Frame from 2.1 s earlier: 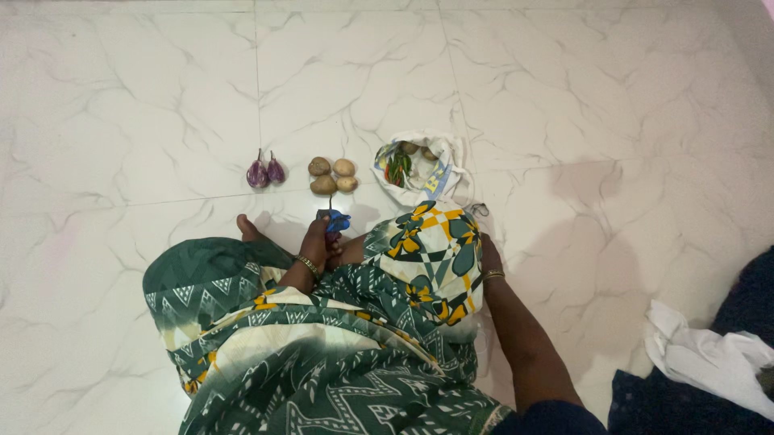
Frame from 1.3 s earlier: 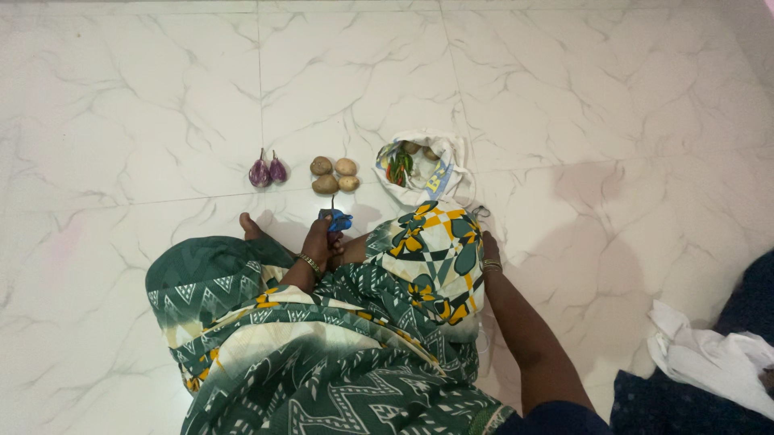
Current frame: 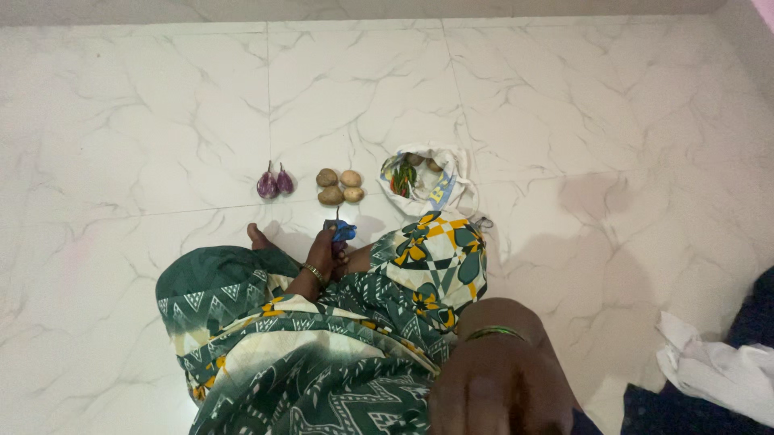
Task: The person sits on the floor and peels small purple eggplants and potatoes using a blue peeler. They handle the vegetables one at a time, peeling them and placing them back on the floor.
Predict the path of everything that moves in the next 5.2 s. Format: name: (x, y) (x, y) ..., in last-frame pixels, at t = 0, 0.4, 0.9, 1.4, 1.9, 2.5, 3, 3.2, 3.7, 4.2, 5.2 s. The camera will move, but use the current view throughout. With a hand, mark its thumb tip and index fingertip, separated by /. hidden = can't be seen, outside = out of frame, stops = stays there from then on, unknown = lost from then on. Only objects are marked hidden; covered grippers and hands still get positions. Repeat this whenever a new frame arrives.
small purple eggplant with long stem: (336, 234) (335, 236) (333, 232) (330, 234) stops
blue cloth-like peeler: (343, 231) (343, 232) (339, 227) (336, 230) stops
left hand: (332, 227)/(339, 235) (331, 228)/(338, 235) (328, 224)/(336, 232) stops
right hand: (571, 428)/outside outside (484, 242)/(492, 229) (473, 256)/(482, 240) (441, 251)/(449, 226) (459, 250)/(464, 230) (498, 243)/(492, 229) (484, 235)/(469, 216) (556, 330)/(528, 275) (492, 262)/(490, 241) (475, 255)/(471, 241)

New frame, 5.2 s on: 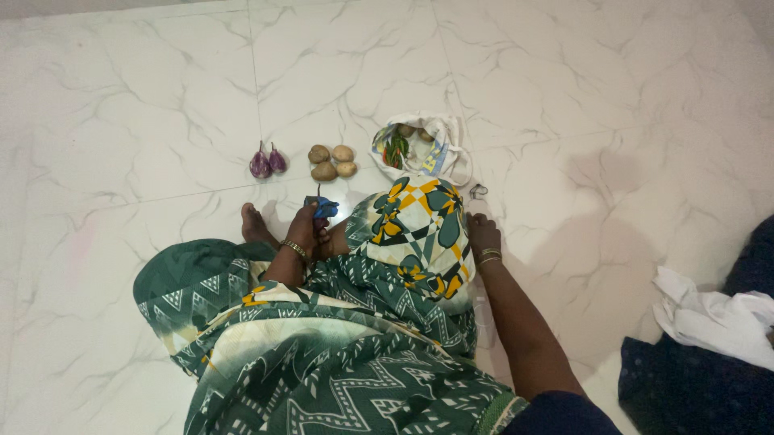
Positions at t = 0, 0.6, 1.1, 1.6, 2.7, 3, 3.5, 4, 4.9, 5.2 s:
small purple eggplant with long stem: (318, 214) (318, 212) (331, 199) (314, 192) (325, 191) (328, 191) (324, 182) (328, 187) (327, 182) (328, 199)
blue cloth-like peeler: (324, 208) (324, 206) (340, 194) (323, 188) (316, 188) (338, 180) (323, 186) (337, 181) (342, 190) (321, 199)
left hand: (313, 202)/(325, 212) (312, 200)/(321, 207) (330, 193)/(335, 185) (310, 178)/(320, 180) (303, 183)/(313, 180) (328, 197)/(325, 180) (324, 193)/(320, 175) (330, 196)/(325, 176) (329, 196)/(319, 173) (332, 207)/(328, 184)
right hand: (471, 227)/(467, 212) (501, 210)/(494, 198) (529, 420)/(500, 417) (433, 185)/(441, 152) (313, 198)/(304, 172) (339, 179)/(337, 168) (335, 197)/(323, 178) (343, 186)/(335, 170) (348, 190)/(341, 176) (332, 204)/(314, 187)

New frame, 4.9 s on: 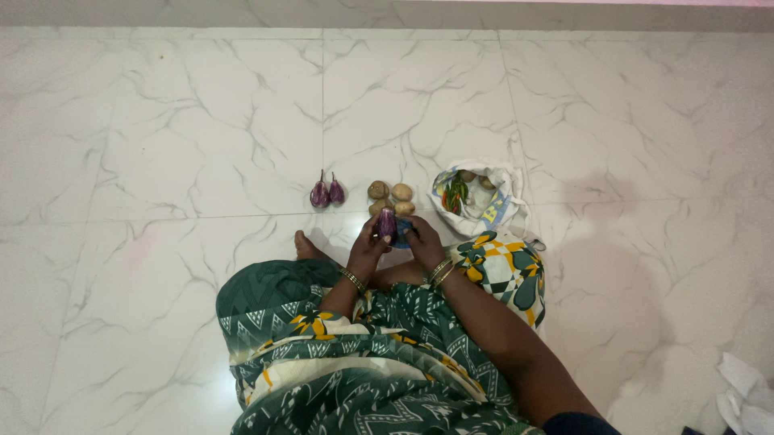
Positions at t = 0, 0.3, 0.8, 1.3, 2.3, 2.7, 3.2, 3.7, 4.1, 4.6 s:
small purple eggplant with long stem: (387, 222) (382, 237) stops
blue cloth-like peeler: (402, 232) (384, 242) (390, 234) (397, 232) (392, 229) (396, 235) (396, 229) (379, 245) (393, 231) (399, 237)
left hand: (388, 237)/(380, 212) (385, 246)/(382, 221) (388, 244)/(377, 221) (388, 246)/(376, 221) (382, 238)/(374, 225) (382, 236)/(377, 225) (388, 241)/(382, 227) (386, 250)/(381, 240) (390, 244)/(380, 231) (389, 244)/(382, 228)
right hand: (408, 233)/(402, 218) (394, 248)/(380, 230) (398, 240)/(387, 221) (399, 235)/(397, 220) (394, 238)/(392, 219) (398, 236)/(397, 222) (398, 235)/(397, 220) (390, 251)/(376, 238) (398, 238)/(392, 222) (402, 236)/(399, 224)

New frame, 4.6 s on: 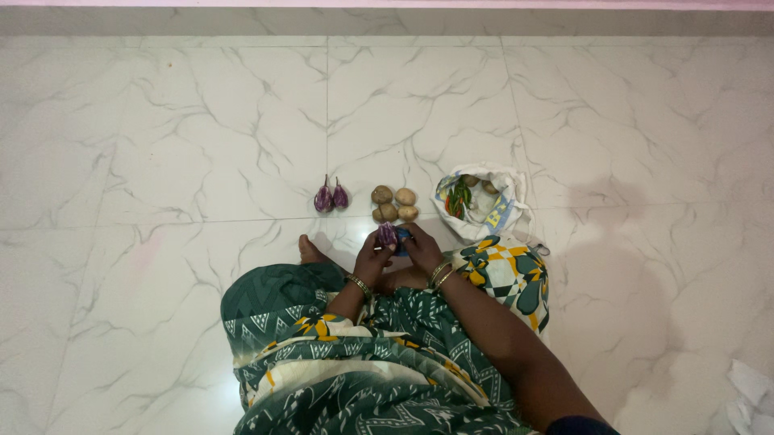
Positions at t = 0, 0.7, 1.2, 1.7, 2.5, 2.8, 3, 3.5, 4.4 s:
blue cloth-like peeler: (402, 240) (383, 247) (401, 240) (399, 241) (384, 243) (397, 233) (398, 237) (401, 239) (399, 232)
right hand: (405, 239)/(402, 227) (395, 254)/(381, 240) (405, 239)/(400, 228) (402, 241)/(399, 230) (395, 250)/(383, 233) (406, 240)/(396, 224) (407, 239)/(400, 225) (406, 238)/(400, 228) (402, 238)/(398, 221)

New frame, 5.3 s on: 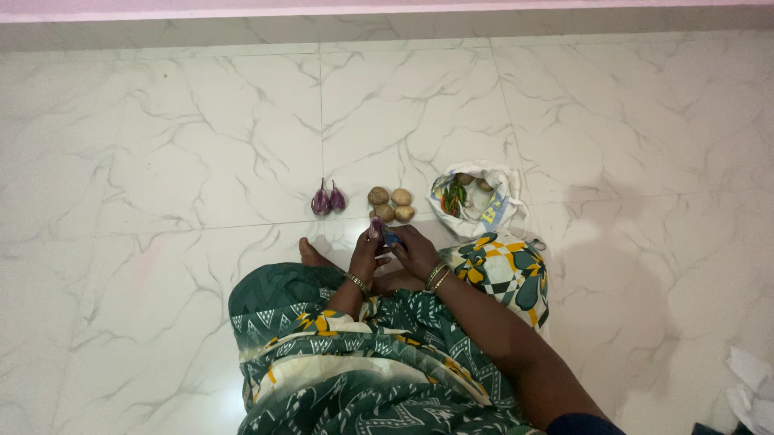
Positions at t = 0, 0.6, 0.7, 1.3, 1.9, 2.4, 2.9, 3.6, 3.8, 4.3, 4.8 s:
small purple eggplant with long stem: (377, 228) (384, 234) (385, 235) (382, 227) (392, 227) (374, 201) (377, 206) (375, 215) (378, 217) (376, 211) (372, 215)
blue cloth-like peeler: (389, 238) (390, 230) (393, 229) (395, 242) (399, 221) (387, 207) (387, 213) (384, 220) (386, 220) (391, 222) (383, 224)
left hand: (374, 229)/(379, 228) (379, 233)/(387, 235) (382, 234)/(389, 234) (383, 230)/(377, 225) (390, 231)/(384, 219) (373, 209)/(370, 198) (373, 213)/(379, 210) (374, 220)/(376, 211) (379, 225)/(377, 212) (376, 221)/(373, 207) (375, 224)/(371, 214)
right hand: (394, 246)/(389, 229) (399, 239)/(387, 221) (400, 234)/(392, 218) (402, 247)/(395, 228) (409, 228)/(397, 211) (395, 215)/(385, 195) (397, 224)/(387, 203) (393, 228)/(383, 210) (397, 227)/(384, 209) (396, 223)/(392, 208) (393, 230)/(382, 213)

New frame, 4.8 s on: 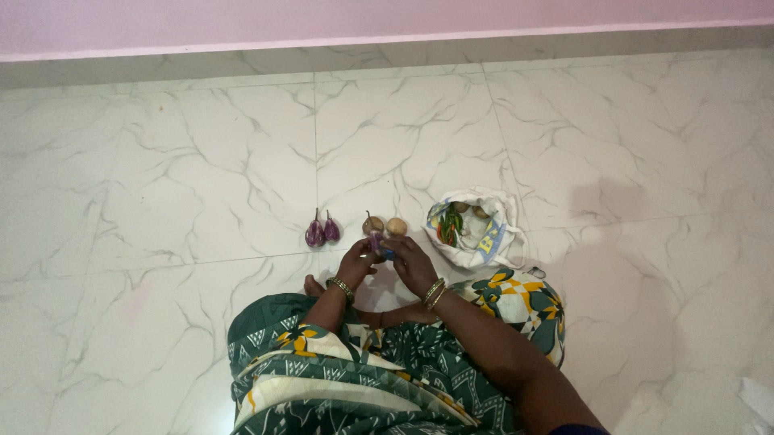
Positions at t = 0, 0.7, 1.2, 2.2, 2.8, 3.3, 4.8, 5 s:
small purple eggplant with long stem: (375, 243) (381, 244) (374, 240) (373, 237) (377, 240) (342, 226) stops
blue cloth-like peeler: (387, 253) (396, 245) (387, 248) (391, 249) (397, 243) (399, 245) (499, 205) (475, 226)
left hand: (378, 252)/(374, 241) (379, 251)/(380, 238) (376, 248)/(375, 235) (375, 245)/(368, 226) (377, 249)/(373, 235) (354, 232)/(332, 225) (357, 232)/(328, 216) (355, 232)/(330, 217)
right hand: (397, 259)/(386, 241) (402, 250)/(396, 232) (399, 257)/(387, 237) (397, 254)/(391, 231) (404, 251)/(393, 230) (406, 253)/(399, 232) (499, 201)/(501, 189) (472, 220)/(477, 205)

